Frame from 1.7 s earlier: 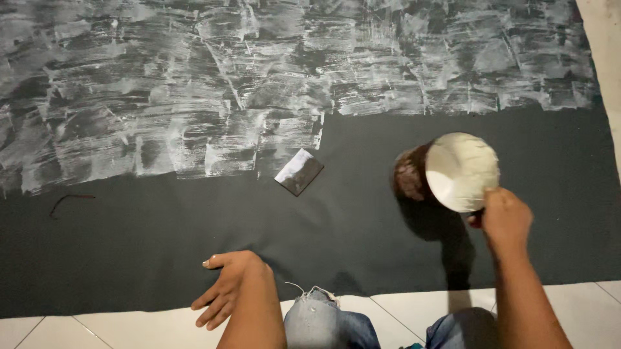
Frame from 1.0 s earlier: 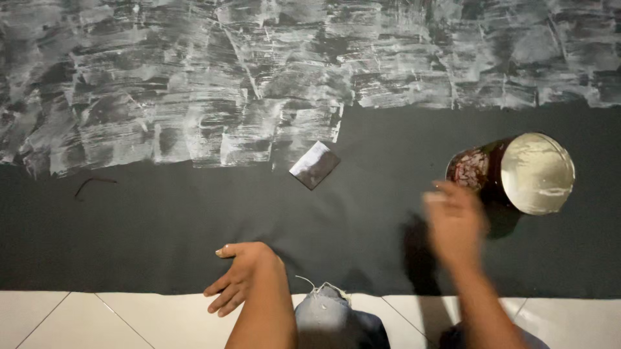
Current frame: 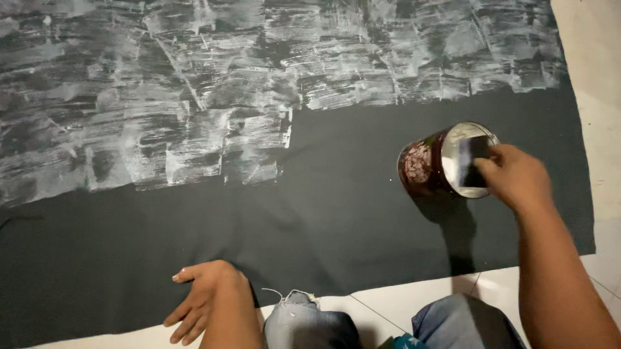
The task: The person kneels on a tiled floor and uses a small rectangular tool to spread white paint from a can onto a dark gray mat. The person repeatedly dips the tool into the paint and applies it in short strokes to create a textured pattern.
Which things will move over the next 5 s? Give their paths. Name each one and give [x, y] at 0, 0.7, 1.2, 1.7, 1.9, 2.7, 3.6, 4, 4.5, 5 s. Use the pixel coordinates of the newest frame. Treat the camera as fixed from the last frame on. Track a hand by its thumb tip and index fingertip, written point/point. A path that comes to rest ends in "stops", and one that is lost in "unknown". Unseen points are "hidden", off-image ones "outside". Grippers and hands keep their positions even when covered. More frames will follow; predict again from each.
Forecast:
small rectangular paint scraper: [473, 161] [389, 139] [379, 117] [326, 119] [368, 94] [384, 141] [425, 147] [366, 152] [274, 158] [360, 150]
right hand: [480, 163]/[494, 153] [398, 138]/[402, 133] [379, 117]/[387, 114] [335, 125]/[342, 119] [367, 107]/[374, 98] [389, 155]/[402, 149] [431, 158]/[446, 149] [363, 157]/[374, 152] [291, 167]/[296, 163] [358, 155]/[368, 151]

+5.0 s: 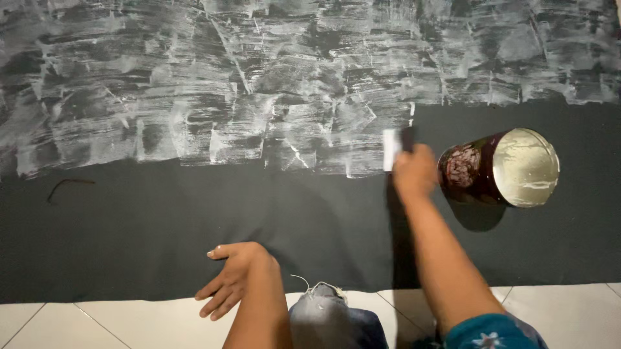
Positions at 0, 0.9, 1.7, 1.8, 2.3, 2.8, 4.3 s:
dark red paint can: [499, 169] [487, 168] [614, 190] [619, 189] stops
small rectangular paint scraper: [398, 148] [490, 173] [601, 202] [617, 199] [599, 193] [444, 127] [522, 155]
left hand: [209, 257]/[196, 301] [221, 250]/[203, 292] [323, 239]/[307, 272] [319, 244]/[308, 279] [325, 240]/[308, 276] [330, 241]/[313, 277] [324, 240]/[308, 274]
right hand: [396, 153]/[406, 150] [497, 179]/[503, 182] [612, 206]/outside outside [595, 207]/[610, 202] [449, 129]/[458, 124] [523, 163]/[530, 165]

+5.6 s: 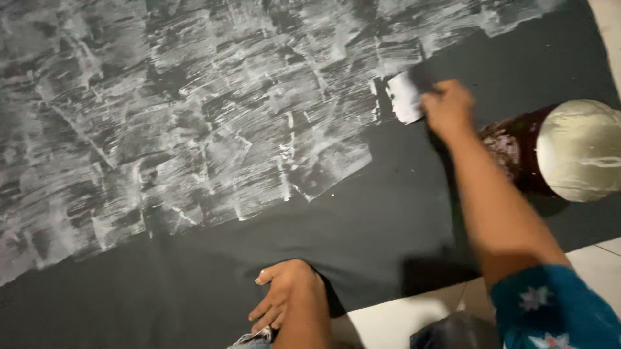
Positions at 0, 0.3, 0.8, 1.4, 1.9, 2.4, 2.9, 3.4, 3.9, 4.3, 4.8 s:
dark red paint can: [553, 151] [553, 151] [553, 151] [553, 151] [553, 151] [553, 151] [553, 151] [553, 151] [553, 151] [550, 154] outside
small rectangular paint scraper: [411, 93] [381, 95] [415, 124] [294, 179] [421, 119] [441, 181] [423, 174] [414, 173] stops
left hand: [252, 285]/[248, 324] [254, 282]/[251, 322] [254, 283]/[253, 319] [262, 278]/[252, 321] [263, 280]/[254, 320] [254, 284]/[248, 324] [256, 277]/[249, 318] [343, 208]/[311, 224] [341, 210]/[309, 227] [347, 211]/[312, 230] [349, 209]/[313, 230]
right hand: [427, 84]/[440, 71] [397, 102]/[395, 98] [423, 142]/[426, 138] [309, 204]/[309, 201] [414, 132]/[426, 127] [437, 187]/[452, 181] [422, 183]/[437, 189] [405, 186]/[427, 183] [526, 217]/[512, 208] [597, 173]/[574, 182] outside

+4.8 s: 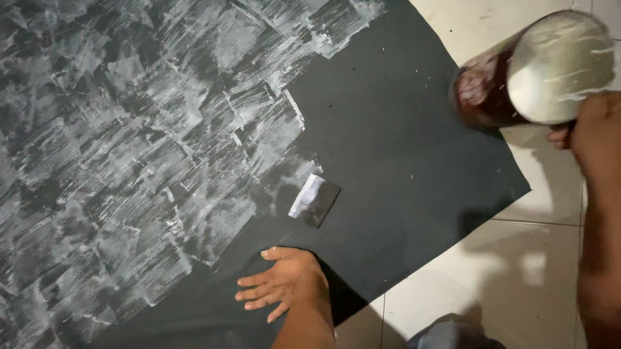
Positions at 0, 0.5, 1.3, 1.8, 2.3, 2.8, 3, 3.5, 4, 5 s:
small rectangular paint scraper: [314, 201] [314, 201] [332, 139] [402, 49] [400, 83] [388, 79] [384, 73] [555, 75] [605, 59] [383, 30]
left hand: [265, 254]/[237, 285] [262, 256]/[237, 285] [263, 260]/[238, 292] [271, 262]/[249, 295] [273, 267]/[247, 297] [269, 259]/[245, 294] [266, 258]/[240, 292] [278, 301]/[290, 336] [283, 303]/[294, 340] [286, 305]/[297, 341]
right hand: [589, 93]/[561, 115] [495, 132]/[530, 114] [336, 144]/[343, 133] [415, 37]/[426, 41] [399, 78]/[418, 74] [389, 82]/[404, 80] [389, 72]/[400, 73] [573, 72]/[577, 75] [594, 57]/[603, 64] [378, 47]/[388, 36]

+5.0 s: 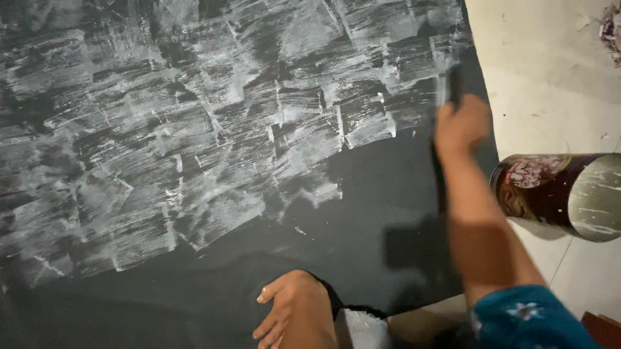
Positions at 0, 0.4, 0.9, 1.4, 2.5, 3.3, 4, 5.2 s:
small rectangular paint scraper: [449, 87] [409, 104] [453, 145] hidden [492, 75] [417, 112] [363, 177] [432, 169]
right hand: [436, 100]/[450, 94] [413, 118]/[422, 116] [459, 160]/[473, 150] [559, 196]/[570, 188] [502, 65]/[510, 63] [432, 122]/[436, 112] [381, 196]/[386, 183] [451, 179]/[464, 167]

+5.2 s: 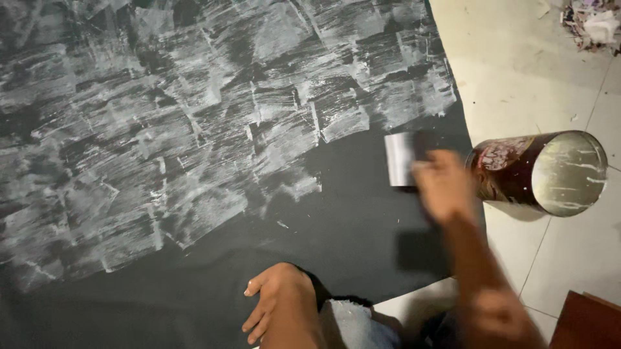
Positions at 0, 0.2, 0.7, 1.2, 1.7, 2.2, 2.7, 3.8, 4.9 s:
small rectangular paint scraper: [408, 158] [355, 158] [279, 177] [291, 173] [433, 190] [516, 191] [521, 226] hidden [445, 121]
left hand: [246, 298]/[245, 335] [246, 296]/[244, 334] [280, 264]/[233, 287] [305, 251]/[234, 232] [304, 247]/[233, 230] [302, 245]/[231, 229] [297, 243]/[226, 228] [294, 242]/[223, 228] [301, 248]/[227, 233]
right hand: [426, 167]/[439, 155] [370, 159]/[378, 150] [296, 189]/[294, 176] [308, 184]/[306, 173] [435, 190]/[441, 196] [514, 202]/[519, 199] [531, 240]/[533, 234] [531, 204]/[535, 198] [440, 135]/[448, 134]

